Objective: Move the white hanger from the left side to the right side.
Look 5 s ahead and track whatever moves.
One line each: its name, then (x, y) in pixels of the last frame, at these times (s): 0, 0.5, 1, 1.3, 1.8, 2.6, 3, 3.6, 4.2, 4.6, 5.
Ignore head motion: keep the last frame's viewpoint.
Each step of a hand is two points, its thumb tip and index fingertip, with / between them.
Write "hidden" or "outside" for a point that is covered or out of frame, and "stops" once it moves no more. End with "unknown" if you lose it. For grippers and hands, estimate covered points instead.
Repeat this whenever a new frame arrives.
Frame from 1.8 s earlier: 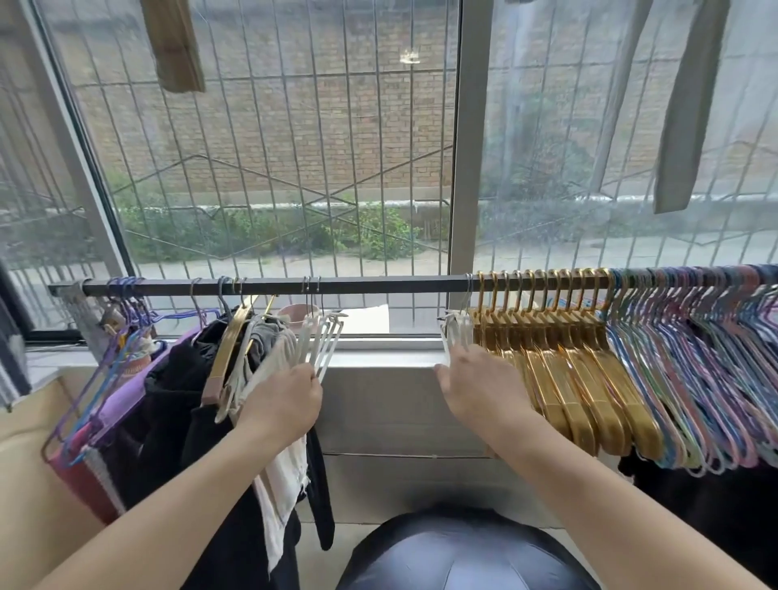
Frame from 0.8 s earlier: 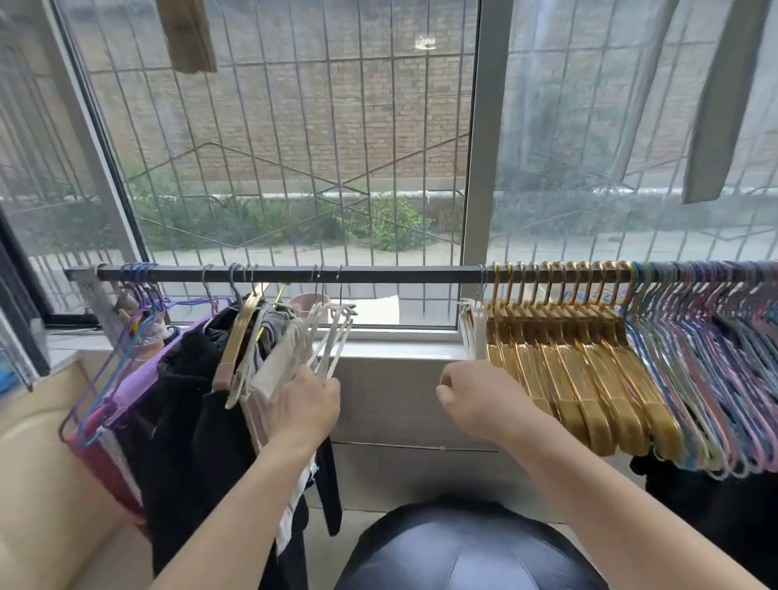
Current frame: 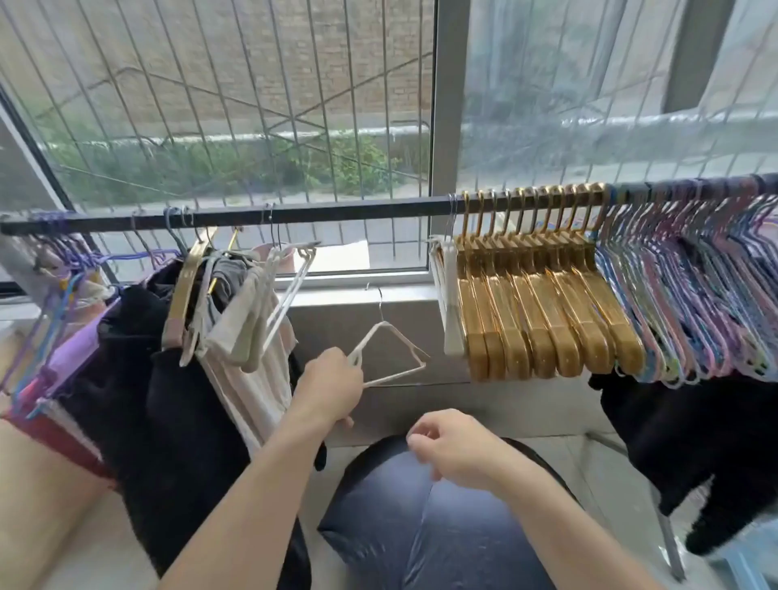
white plastic hanger: (384, 353) (387, 539) (400, 568) (404, 579) (401, 575) (384, 472) (396, 456) (420, 395) (440, 288) stops
left hand: (348, 361)/(346, 376) (302, 571)/outside (305, 585)/outside (327, 572)/outside (322, 567)/outside (363, 389)/(366, 384) (383, 372)/(378, 376) (295, 335)/(302, 328) (267, 313)/(276, 320) (270, 321)/(275, 304) (272, 321)/(255, 282)
right hand: (415, 438)/(411, 452) (492, 527)/(488, 546) (498, 553)/outside (492, 567)/outside (489, 563)/(488, 581) (466, 510)/(441, 508) (470, 498)/(451, 502) (457, 424)/(439, 412) (441, 295)/(445, 305) (433, 325)/(446, 315) (404, 326)/(412, 301)

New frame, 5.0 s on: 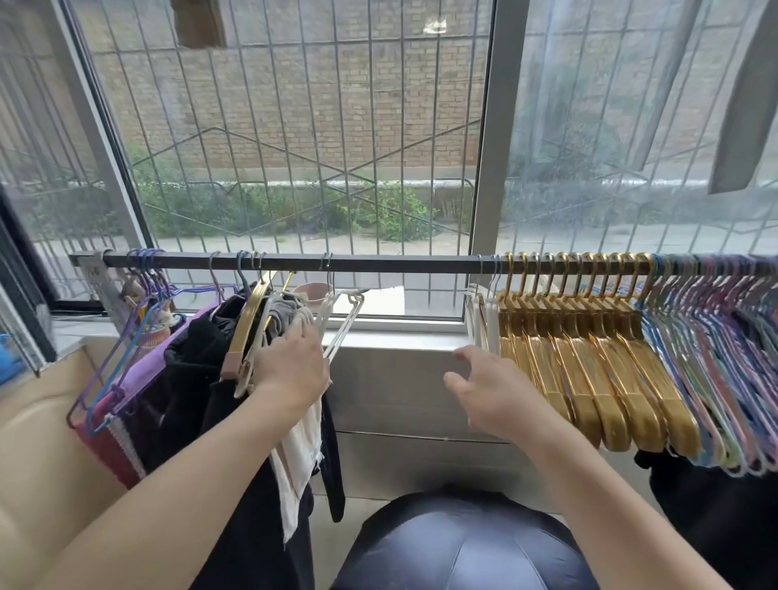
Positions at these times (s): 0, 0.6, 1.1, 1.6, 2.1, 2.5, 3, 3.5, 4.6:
white plastic hanger: (331, 321) (330, 315) (327, 330) (337, 325) (393, 446) outside outside outside (410, 570)
left hand: (319, 351)/(307, 314) (299, 339)/(308, 327) (301, 361)/(291, 374) (310, 333)/(304, 325) (355, 438)/(346, 444) outside outside outside (377, 478)/(384, 496)
right hand: (448, 369)/(456, 344) (451, 382)/(450, 368) (446, 395)/(443, 387) (453, 414)/(446, 414) (469, 510)/(461, 523) outside outside outside outside

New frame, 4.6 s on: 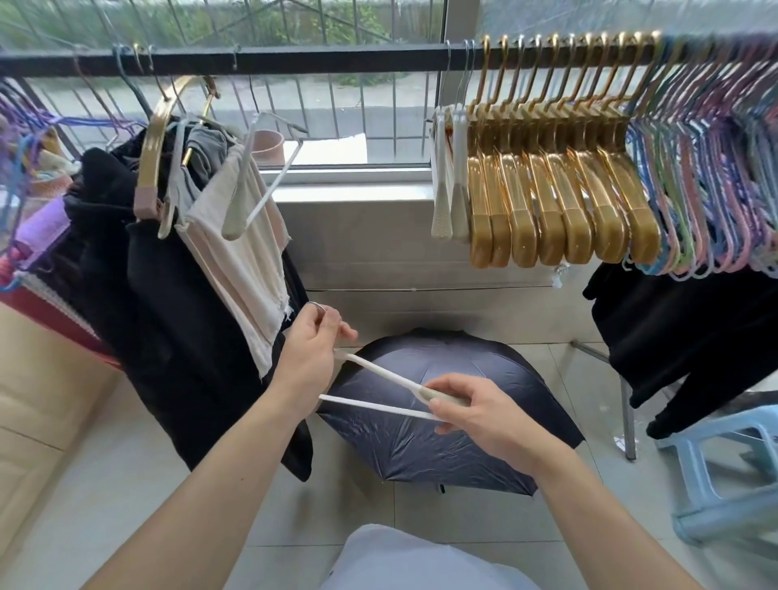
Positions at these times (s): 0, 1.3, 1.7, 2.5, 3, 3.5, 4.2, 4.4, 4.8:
white plastic hanger: (371, 382) (417, 131) (428, 135) (432, 171) stops
white plastic hanger: (255, 172) (255, 172) (255, 172) (254, 159) (229, 154) (295, 195) (306, 421) (308, 421) (324, 417)
left hand: (333, 309)/(342, 324) (221, 128)/(231, 121) (224, 144)/(232, 139) (258, 204)/(231, 166) (204, 174)/(194, 141) (255, 177)/(272, 170) (208, 433)/(226, 415) (220, 421)/(224, 447) (237, 417)/(237, 440)
right hand: (429, 400)/(417, 394) (414, 139)/(420, 98) (413, 162)/(425, 126) (354, 245)/(349, 245) (371, 244)/(361, 245) (369, 288)/(361, 288) (387, 404)/(400, 431) (383, 414)/(408, 428) (398, 415)/(399, 430)

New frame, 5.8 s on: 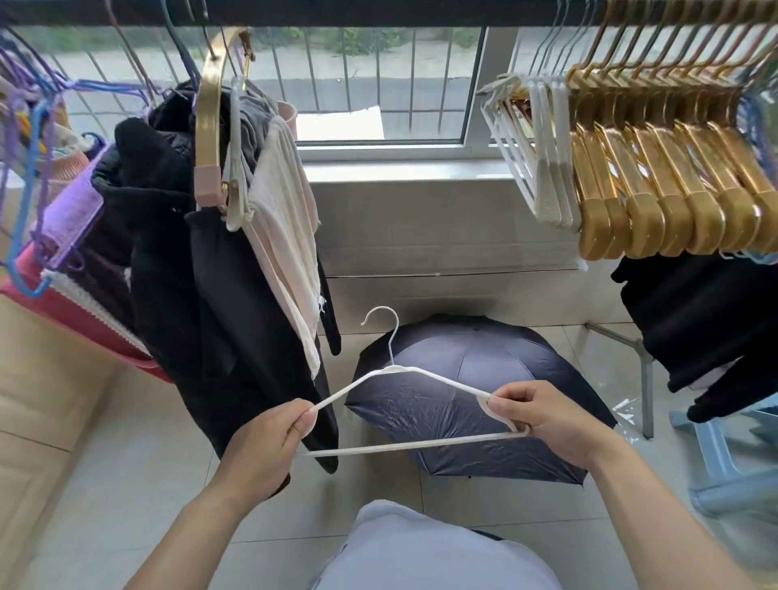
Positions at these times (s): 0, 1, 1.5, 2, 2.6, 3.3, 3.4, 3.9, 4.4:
white plastic hanger: (397, 408) (393, 400) (469, 191) (549, 56) (540, 66) (550, 70) (554, 63) (616, 82) hidden
pair of white plastic hangers: (565, 153) (565, 153) (565, 153) (565, 153) (565, 153) (567, 102) (572, 90) (605, 92) outside
left hand: (312, 409)/(300, 436) (312, 402)/(303, 429) (381, 249)/(387, 207) (402, 125)/(410, 111) (416, 156)/(421, 146) (411, 160)/(414, 154) (419, 150)/(421, 143) (477, 166)/(477, 151) (697, 162)/(678, 170)
right hand: (485, 403)/(487, 418) (484, 399)/(485, 414) (531, 238)/(529, 205) (558, 124)/(550, 85) (527, 162)/(518, 100) (532, 167)/(526, 145) (526, 169)/(527, 120) (586, 136)/(585, 139) outside

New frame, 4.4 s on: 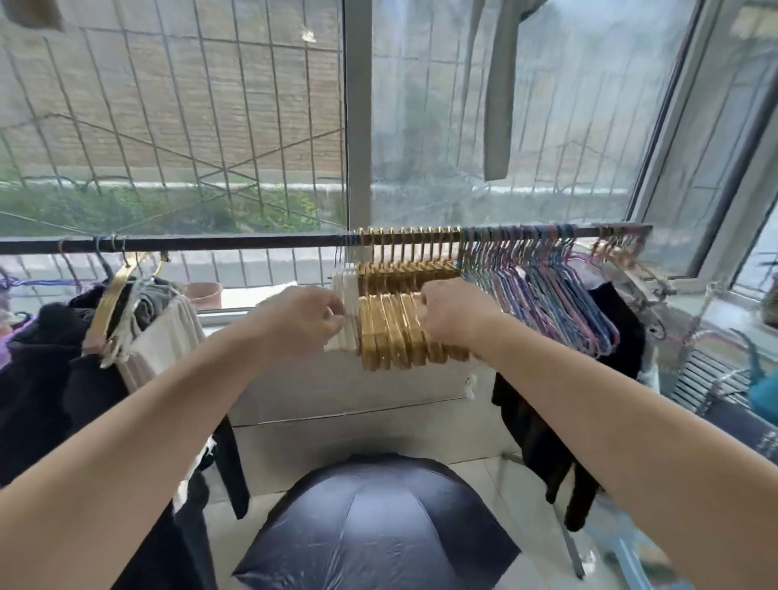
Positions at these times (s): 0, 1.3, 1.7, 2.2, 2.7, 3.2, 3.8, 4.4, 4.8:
white plastic hanger: (338, 310) (356, 290) (279, 300) (294, 253) (294, 253) (294, 253) hidden hidden hidden
pair of white plastic hangers: (353, 310) (382, 276) (362, 285) (362, 285) (362, 285) (362, 285) (362, 285) hidden hidden
bunch of gold hangers: (411, 304) (421, 313) (418, 312) (421, 312) (388, 317) (368, 318) (345, 309) stops
bunch of thin multicolored hangers: (535, 290) (535, 290) (535, 290) (535, 290) (535, 290) (535, 290) (521, 303) (509, 308) (505, 308)
left hand: (341, 315)/(346, 319) (362, 291)/(350, 296) (279, 280)/(282, 297) (369, 245)/(366, 226) (355, 248)/(352, 227) (369, 251)/(367, 221) (487, 243)/(480, 216) (484, 243)/(470, 226) (525, 245)/(513, 213)
right hand: (430, 309)/(433, 319) (409, 275)/(413, 284) (385, 282)/(387, 289) (454, 256)/(469, 235) (415, 251)/(421, 230) (423, 253)/(408, 221) (550, 249)/(551, 219) (552, 249)/(551, 219) (544, 252)/(538, 220)

